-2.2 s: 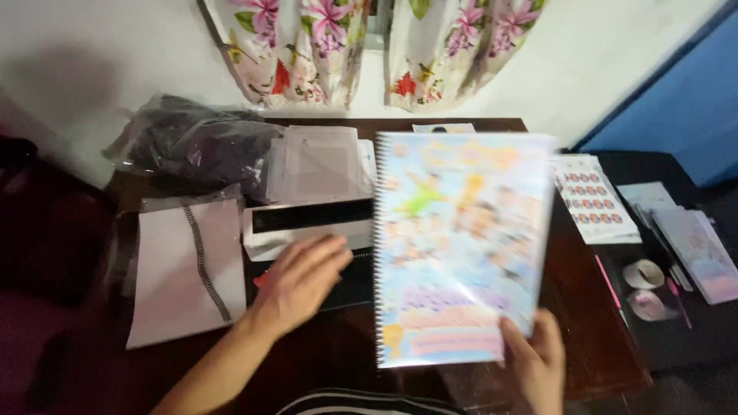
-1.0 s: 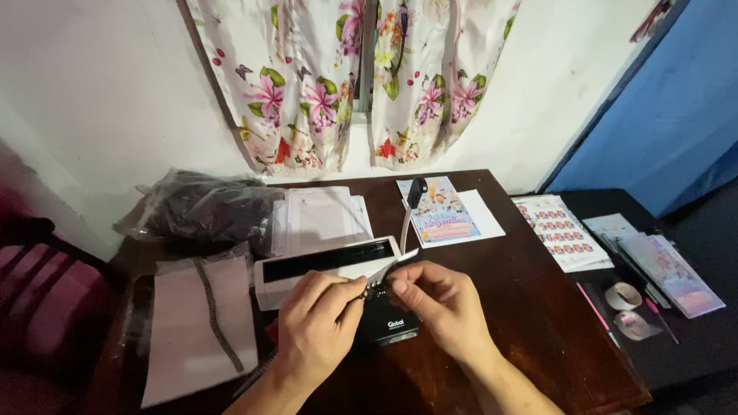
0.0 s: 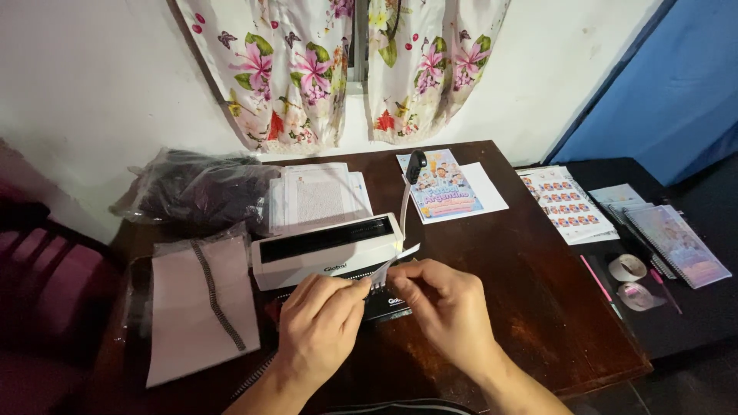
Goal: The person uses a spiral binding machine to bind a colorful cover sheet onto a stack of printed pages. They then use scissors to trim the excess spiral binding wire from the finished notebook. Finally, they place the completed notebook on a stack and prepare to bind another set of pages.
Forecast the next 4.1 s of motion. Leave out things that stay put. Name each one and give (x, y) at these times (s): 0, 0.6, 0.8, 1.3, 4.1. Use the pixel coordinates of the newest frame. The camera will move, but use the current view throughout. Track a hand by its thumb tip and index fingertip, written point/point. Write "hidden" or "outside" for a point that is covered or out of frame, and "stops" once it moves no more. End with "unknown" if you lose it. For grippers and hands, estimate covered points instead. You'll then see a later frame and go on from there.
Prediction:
colorful spiral-bound notebook: (386, 270) (392, 284) (389, 291) (376, 303) hidden
left hand: (364, 293)/(367, 281) (368, 302)/(371, 292) (368, 304)/(370, 293) (364, 311)/(364, 292) unknown
right hand: (396, 284)/(396, 278) (395, 296)/(397, 293) (394, 296)/(397, 293) (383, 321)/(393, 296) (641, 327)/(631, 321)

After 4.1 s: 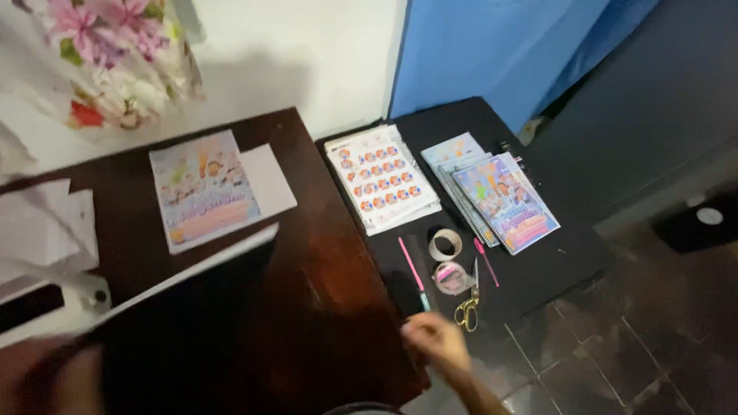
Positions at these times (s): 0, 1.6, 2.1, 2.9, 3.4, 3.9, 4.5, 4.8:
right hand: (421, 329)/(416, 321) (489, 297)/(491, 301) (438, 317)/(442, 313) outside (103, 339)/(100, 298) unknown

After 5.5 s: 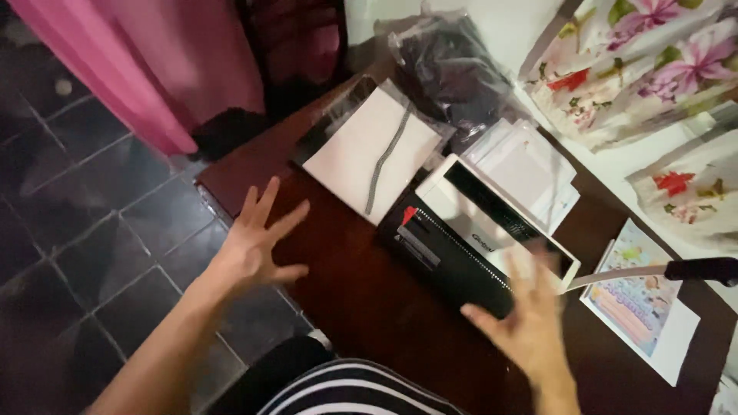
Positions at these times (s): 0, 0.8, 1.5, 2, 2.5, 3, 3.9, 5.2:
clear plastic cover sheet: (372, 152) (372, 152) (359, 154) (377, 173) (543, 317) (501, 300) (583, 360) (531, 313)
black plastic cover sheet: (314, 144) (316, 147) (296, 162) (276, 185) (208, 114) (504, 311) (595, 362) (541, 319)
loose black spiral coil: (383, 159) (383, 159) (383, 159) (383, 159) (383, 159) (383, 159) (395, 155) (408, 167)
left hand: (300, 267)/(300, 208) (292, 184)/(292, 182) (271, 185)/(273, 181) (238, 185)/(235, 180) (151, 114)/(138, 106) (449, 240)/(446, 251) (364, 188)/(371, 187) (485, 258)/(494, 241)
right hand: (480, 289)/(523, 269) (339, 217)/(341, 207) (327, 201)/(334, 206) (421, 202)/(420, 193) (612, 402)/(620, 410) (568, 367)/(572, 374) outside (574, 388)/(586, 378)

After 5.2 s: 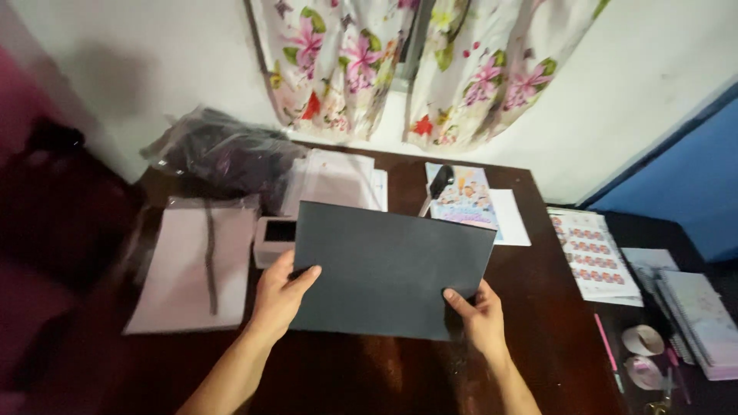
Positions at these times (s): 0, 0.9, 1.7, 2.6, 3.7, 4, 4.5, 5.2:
clear plastic cover sheet: (390, 271) (389, 271) (405, 267) (413, 267) (393, 270) (408, 271) (348, 330) (340, 316)
black plastic cover sheet: (390, 271) (389, 271) (405, 267) (413, 267) (393, 270) (408, 271) (348, 330) (340, 316)
left hand: (318, 269)/(317, 252) (312, 266)/(314, 251) (317, 266)/(318, 247) (324, 268)/(324, 251) (310, 272)/(311, 258) (313, 275)/(314, 259) (298, 326)/(277, 311) (292, 306)/(287, 294)
right hand: (447, 291)/(449, 278) (465, 294)/(466, 276) (472, 296)/(475, 282) (477, 295)/(478, 284) (466, 295)/(469, 279) (471, 295)/(472, 283) (400, 328)/(417, 303) (383, 310)/(393, 291)

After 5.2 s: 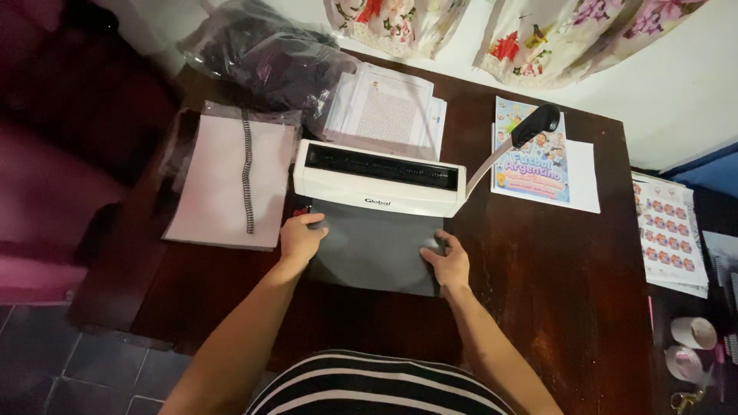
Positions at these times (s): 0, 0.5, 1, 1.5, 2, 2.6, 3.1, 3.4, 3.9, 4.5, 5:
binding machine lever with black grip: (511, 143) (511, 143) (511, 143) (511, 143) (511, 143) (511, 184) (500, 217) (487, 248) (472, 258) (514, 132) (509, 120)
left hand: (326, 229)/(321, 215) (326, 232)/(323, 214) (334, 245)/(324, 221) (362, 275)/(376, 250) (356, 275)/(373, 250) (360, 270)/(374, 241) (361, 268)/(369, 239) (364, 264)/(371, 234) (366, 267)/(377, 236) (361, 274)/(375, 242) (366, 282)/(380, 253)
right hand: (422, 251)/(435, 233) (420, 251)/(445, 230) (420, 251)/(445, 229) (418, 251)/(444, 229) (568, 116)/(581, 112) (520, 212)/(512, 198) (498, 243)/(506, 211) (478, 278)/(495, 244) (459, 288)/(480, 260) (536, 101)/(543, 99) (452, 314)/(461, 317)

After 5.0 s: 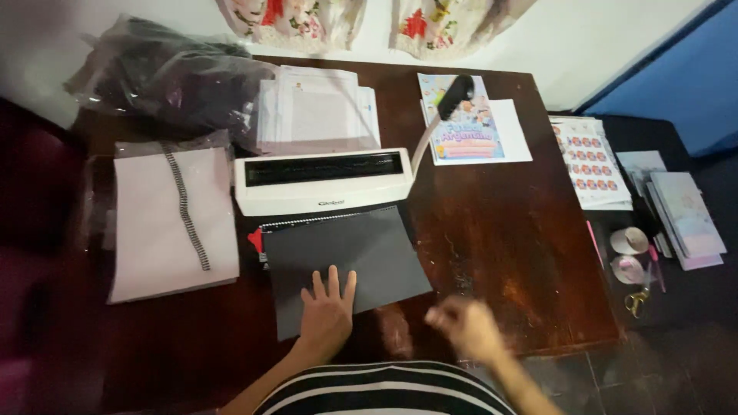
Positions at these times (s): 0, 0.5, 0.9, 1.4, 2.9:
clear plastic cover sheet: (344, 267) (499, 225) (613, 211) (686, 209) (480, 246)
black plastic cover sheet: (344, 267) (501, 228) (620, 211) (719, 196) (551, 243)
left hand: (343, 303)/(349, 271) (469, 302)/(477, 245) (605, 284)/(602, 228) (698, 277)/(676, 202) (493, 286)/(475, 243)
right hand: (431, 309)/(439, 309) (477, 287)/(472, 255) (620, 269)/(610, 218) (720, 242)/(673, 220) (544, 257)/(554, 234)

